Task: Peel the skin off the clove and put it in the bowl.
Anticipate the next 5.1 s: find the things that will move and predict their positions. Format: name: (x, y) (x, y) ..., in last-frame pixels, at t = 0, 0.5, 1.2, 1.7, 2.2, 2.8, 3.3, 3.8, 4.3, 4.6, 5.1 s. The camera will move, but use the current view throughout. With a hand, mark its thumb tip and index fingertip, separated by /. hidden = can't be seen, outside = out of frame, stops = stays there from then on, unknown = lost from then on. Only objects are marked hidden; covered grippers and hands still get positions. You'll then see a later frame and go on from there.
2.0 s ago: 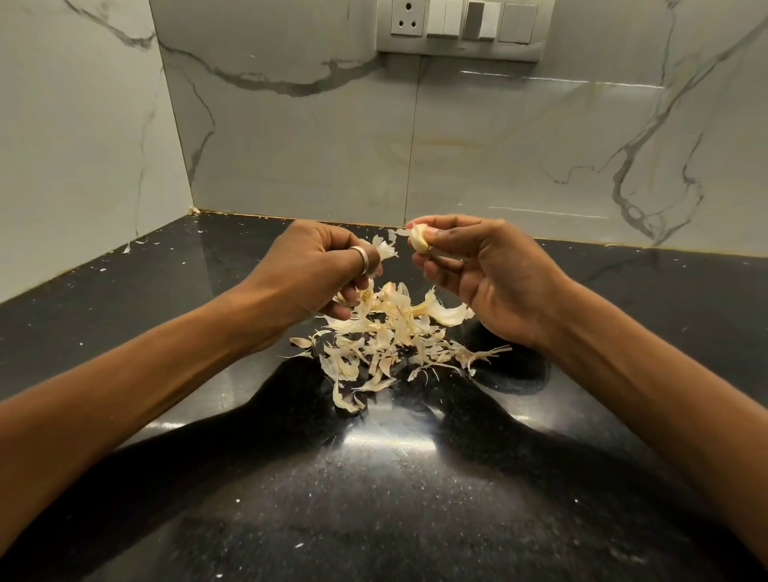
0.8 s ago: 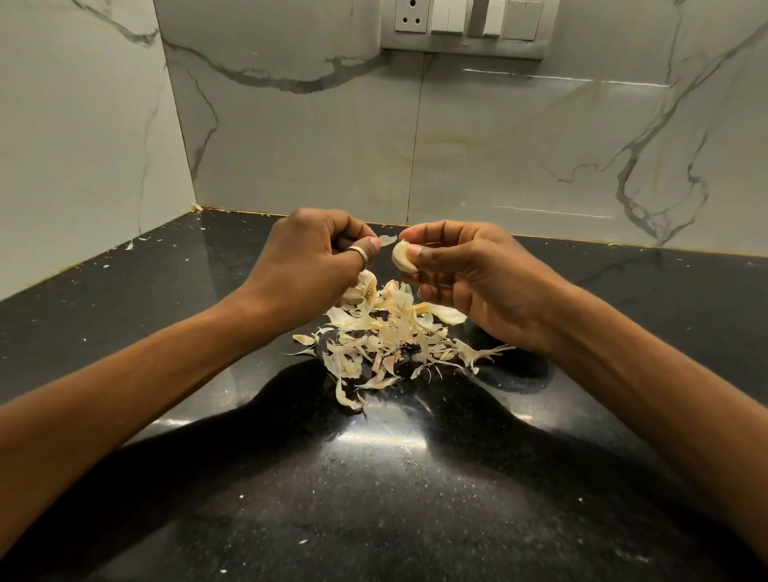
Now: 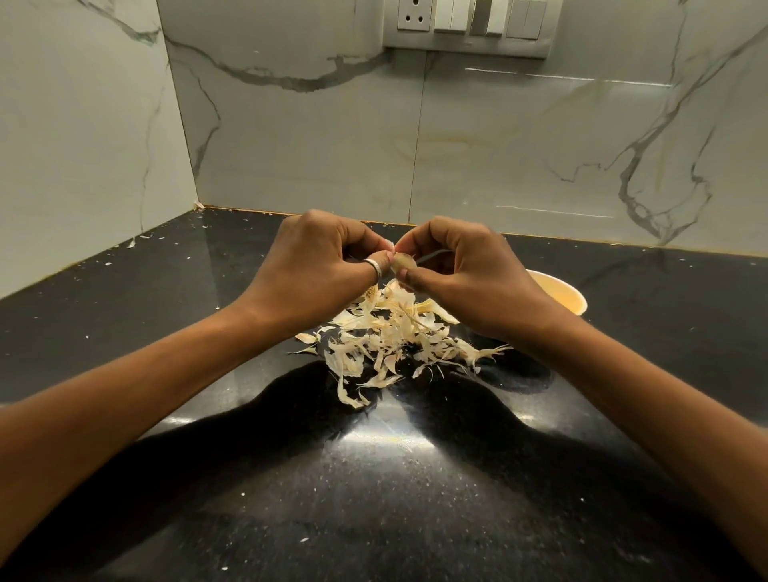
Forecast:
garlic clove: (402, 263) (401, 261) (421, 227) (405, 251) (401, 259) (400, 258) (401, 254) (402, 260) (399, 250) (409, 240) (404, 243)
left hand: (395, 253)/(394, 246) (387, 251)/(383, 258) (376, 244)/(371, 258) (393, 247)/(391, 238) (389, 250)/(387, 251) (393, 251)/(390, 247) (387, 245)/(392, 240) (387, 251)/(390, 252) (381, 241)/(381, 242) (372, 238)/(381, 225) (386, 236)/(386, 225)
right hand: (396, 265)/(398, 254) (400, 273)/(398, 256) (427, 241)/(422, 216) (410, 264)/(406, 243) (401, 269)/(398, 253) (399, 264)/(399, 248) (405, 263)/(403, 245) (403, 265)/(401, 251) (405, 263)/(399, 242) (416, 253)/(408, 233) (412, 254)/(408, 234)

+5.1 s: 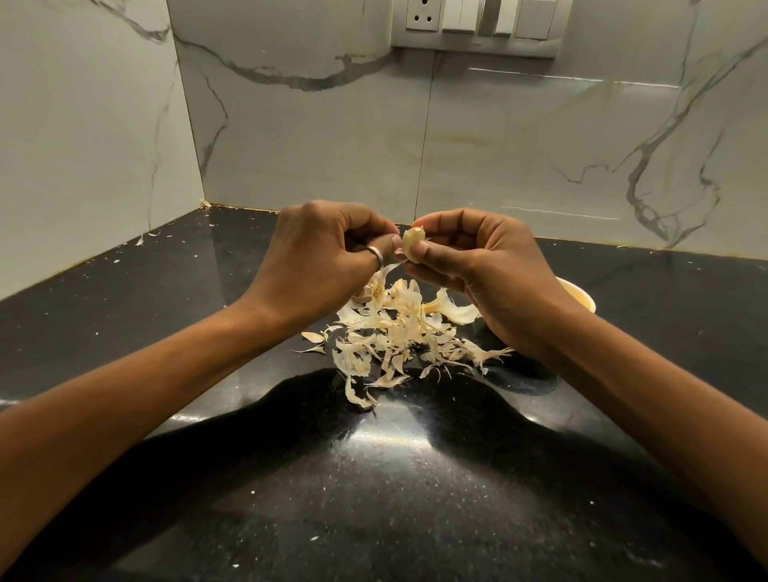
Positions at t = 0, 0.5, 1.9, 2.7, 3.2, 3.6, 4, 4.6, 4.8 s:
garlic clove: (413, 244) (409, 250) (414, 241) (413, 242) (419, 247) (413, 247) (416, 254) (428, 239) (437, 231)
left hand: (395, 236)/(395, 225) (401, 244)/(395, 238) (389, 230)/(387, 240) (409, 249)/(408, 224) (405, 254)/(404, 243) (397, 251)/(399, 244) (400, 249)/(396, 239) (397, 246)/(390, 240) (394, 255)/(390, 248)
right hand: (420, 254)/(416, 235) (413, 260)/(413, 241) (420, 251)/(415, 233) (423, 243)/(420, 240) (424, 231)/(425, 244) (420, 242)/(412, 240) (419, 260)/(405, 247) (435, 248)/(426, 229) (443, 240)/(431, 220)

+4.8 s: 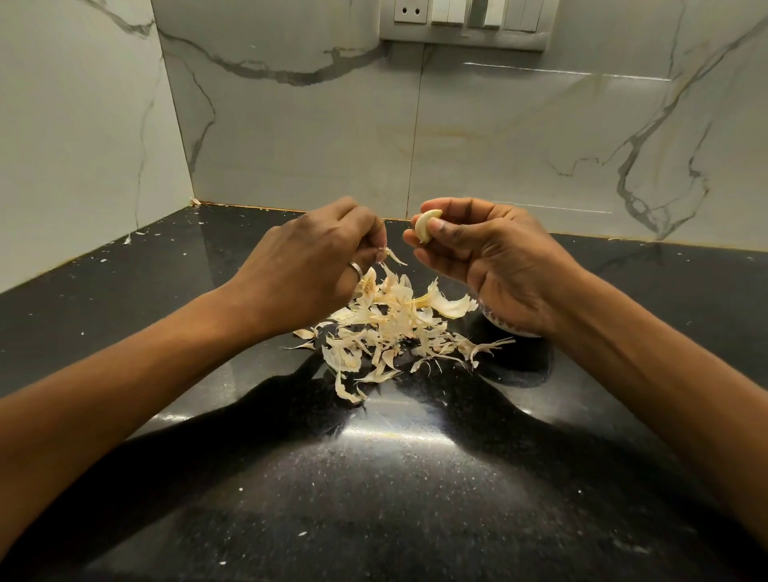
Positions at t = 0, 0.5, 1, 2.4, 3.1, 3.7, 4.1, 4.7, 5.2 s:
garlic clove: (426, 224) (413, 233) (403, 238) (401, 251) (401, 246) (402, 241) (405, 237) (402, 238) (398, 242)
left hand: (383, 249)/(379, 242) (393, 258)/(389, 259) (391, 244)/(388, 245) (364, 217)/(357, 227) (388, 247)/(387, 235) (361, 245)/(371, 236) (394, 241)/(386, 231) (394, 240)/(388, 236) (387, 238)/(381, 240)
right hand: (431, 233)/(420, 214) (422, 238)/(409, 225) (408, 248)/(404, 235) (411, 261)/(390, 242) (409, 255)/(398, 239) (410, 248)/(400, 232) (415, 245)/(399, 229) (410, 249)/(403, 232) (406, 255)/(399, 235)

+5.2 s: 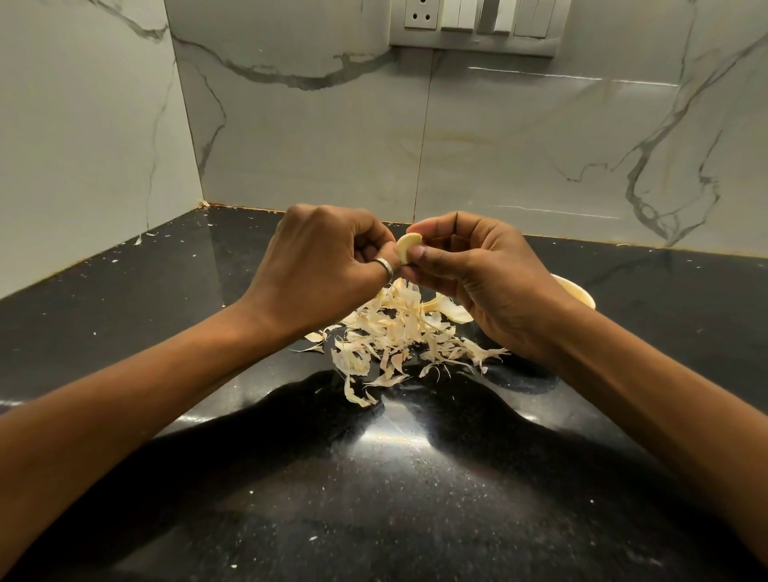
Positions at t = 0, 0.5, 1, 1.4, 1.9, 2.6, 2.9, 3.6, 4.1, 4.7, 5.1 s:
garlic clove: (408, 247) (409, 248) (418, 241) (414, 247) (424, 255) (427, 248) (429, 245) (413, 244) (408, 246) (405, 255) (404, 264)
left hand: (398, 242)/(392, 245) (382, 233)/(379, 236) (383, 233)/(376, 237) (384, 242)/(378, 243) (386, 250)/(377, 253) (373, 244)/(384, 247) (386, 255)/(373, 267) (409, 246)/(399, 244) (395, 244)/(390, 248) (394, 234)/(378, 238) (389, 231)/(376, 232)
right hand: (416, 260)/(409, 239) (419, 258)/(404, 242) (429, 248)/(413, 218) (419, 247)/(414, 234) (429, 257)/(417, 231) (440, 255)/(415, 228) (442, 250)/(414, 229) (422, 238)/(408, 238) (418, 241)/(407, 242) (420, 259)/(397, 242) (421, 270)/(398, 236)

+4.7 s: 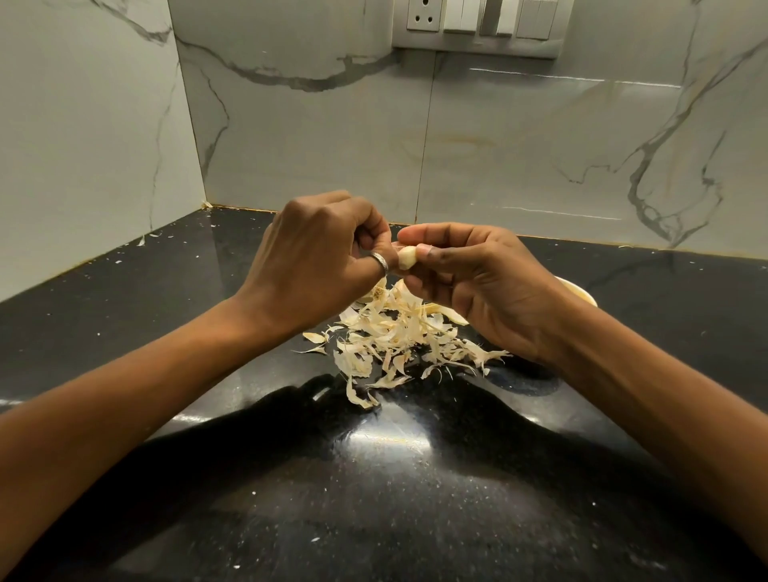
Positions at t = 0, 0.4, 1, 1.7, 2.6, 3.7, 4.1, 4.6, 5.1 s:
garlic clove: (407, 257) (406, 265) (410, 266) (418, 242) (417, 241) (417, 241) (413, 241) (417, 231) (423, 221)
left hand: (396, 236)/(381, 240) (391, 233)/(378, 233) (384, 211)/(372, 221) (401, 233)/(400, 230) (403, 238)/(399, 235) (400, 240)/(399, 238) (400, 232)/(394, 235) (395, 226)/(401, 212) (396, 231)/(404, 215)
right hand: (422, 260)/(399, 244) (423, 272)/(400, 237) (423, 270)/(408, 231) (430, 249)/(416, 232) (429, 253)/(417, 230) (429, 253)/(418, 231) (428, 257)/(409, 228) (436, 231)/(415, 216) (442, 217)/(426, 216)

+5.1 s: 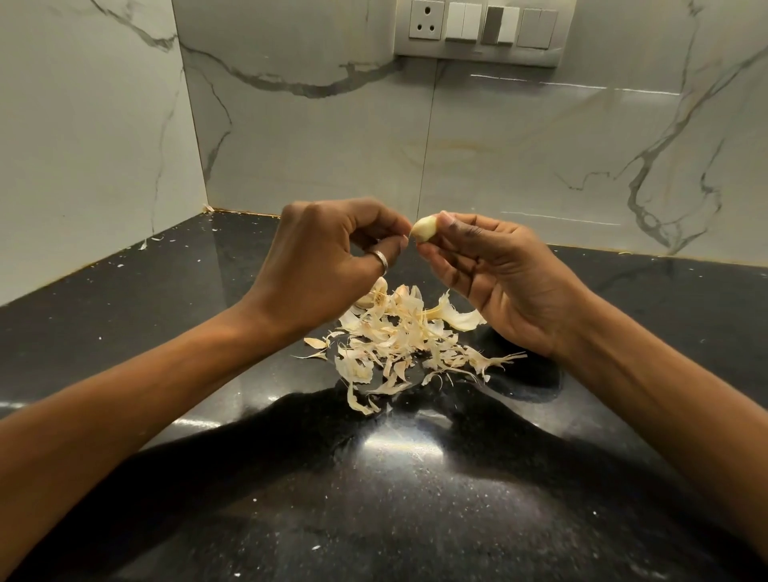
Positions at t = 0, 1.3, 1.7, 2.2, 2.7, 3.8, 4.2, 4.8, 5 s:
garlic clove: (425, 228) (411, 234) (404, 241) (410, 253) (411, 253) (412, 254) stops
left hand: (398, 238)/(405, 222) (412, 247)/(407, 218) (409, 248)/(410, 221) (411, 265)/(416, 229) (413, 270)/(411, 230) (417, 268)/(407, 236) (407, 251)/(404, 234) (413, 247)/(402, 248) (405, 249)/(399, 250)
right hand: (443, 225)/(427, 223) (425, 248)/(404, 247) (426, 244)/(417, 234) (430, 251)/(420, 242) (434, 250)/(418, 247) (430, 273)/(421, 247) (430, 256)/(421, 246) (421, 266)/(411, 245) (422, 266)/(411, 239)

